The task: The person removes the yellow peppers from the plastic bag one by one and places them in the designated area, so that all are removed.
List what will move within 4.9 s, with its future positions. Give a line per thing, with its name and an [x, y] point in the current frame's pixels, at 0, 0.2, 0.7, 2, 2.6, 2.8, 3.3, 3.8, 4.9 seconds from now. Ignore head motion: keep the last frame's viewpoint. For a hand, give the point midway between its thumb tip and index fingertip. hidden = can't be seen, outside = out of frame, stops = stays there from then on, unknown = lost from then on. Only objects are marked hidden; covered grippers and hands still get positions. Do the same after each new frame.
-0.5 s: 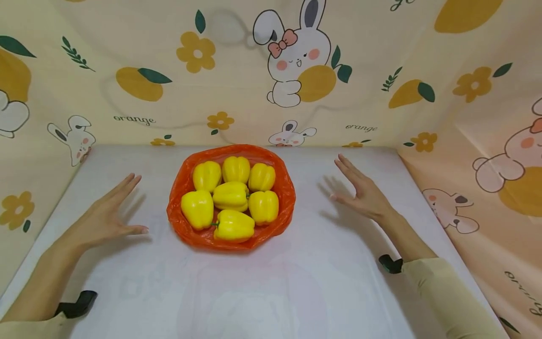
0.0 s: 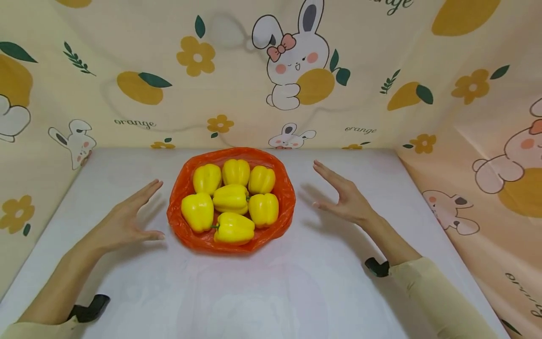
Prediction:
yellow bell pepper: [263, 210] [263, 210] [263, 210] [263, 210] [264, 209] [264, 208] [275, 189] [288, 173] [313, 155]
left hand: [170, 210] [176, 209] [188, 208] unknown
right hand: [319, 186] [311, 189] [295, 195] [267, 210] [267, 209] [267, 207] [277, 188] [293, 171] [318, 152]

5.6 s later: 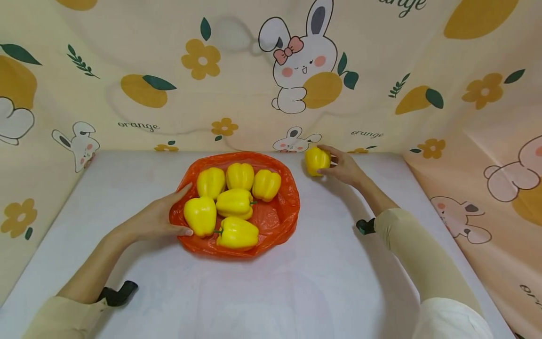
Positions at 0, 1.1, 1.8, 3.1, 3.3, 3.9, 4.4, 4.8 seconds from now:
yellow bell pepper: [267, 185] [267, 185] [267, 185] [267, 185] [266, 186] [266, 184] [272, 178] [280, 170]
right hand: [322, 158] [324, 151] [304, 161] [273, 180] [270, 181] [269, 183] [275, 176] [284, 166]

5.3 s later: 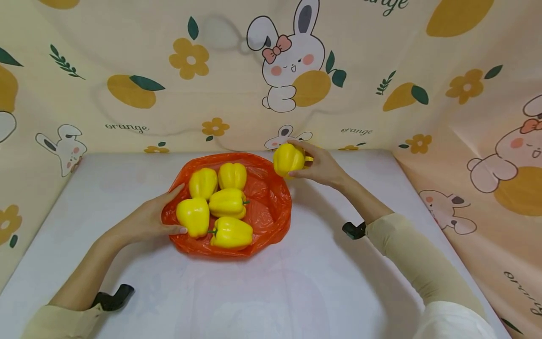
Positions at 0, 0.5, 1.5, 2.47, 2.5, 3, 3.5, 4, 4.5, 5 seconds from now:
yellow bell pepper: [289, 160] [307, 152] [334, 150] [331, 159] stops
right hand: [293, 157] [311, 148] [340, 146] [337, 156] [337, 156] [337, 156] [338, 151] [328, 143] [309, 149] [289, 153]

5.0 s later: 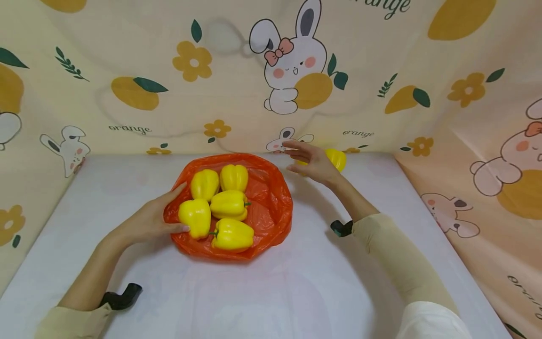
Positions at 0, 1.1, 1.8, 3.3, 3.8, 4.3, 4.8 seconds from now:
yellow bell pepper: [234, 178] [234, 178] [234, 177] [263, 159] [282, 152] [305, 145] [324, 143]
right hand: [291, 155] [250, 175] [243, 176] [272, 157] [292, 150] [316, 143] [333, 141]

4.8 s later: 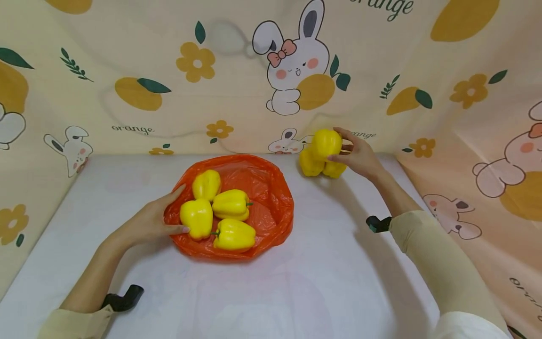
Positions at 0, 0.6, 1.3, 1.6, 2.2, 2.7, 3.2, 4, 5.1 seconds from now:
yellow bell pepper: [326, 144] [348, 146] [361, 152] [361, 160] [358, 165] stops
right hand: [335, 142] [358, 144] [373, 151] [372, 157] [368, 162] [370, 162] [370, 153] [341, 156] [292, 179]

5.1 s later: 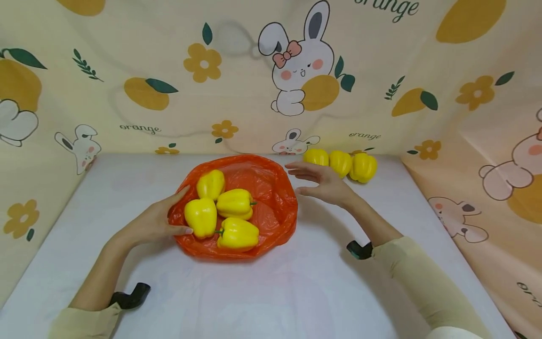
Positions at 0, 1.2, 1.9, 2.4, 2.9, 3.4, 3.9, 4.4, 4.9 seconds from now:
yellow bell pepper: [235, 203] [235, 203] [235, 203] [234, 205] [238, 201] [256, 190] [275, 185] [297, 180] [314, 185]
right hand: [296, 179] [254, 190] [241, 197] [238, 206] [243, 200] [260, 188] [279, 183] [301, 177] [318, 181]

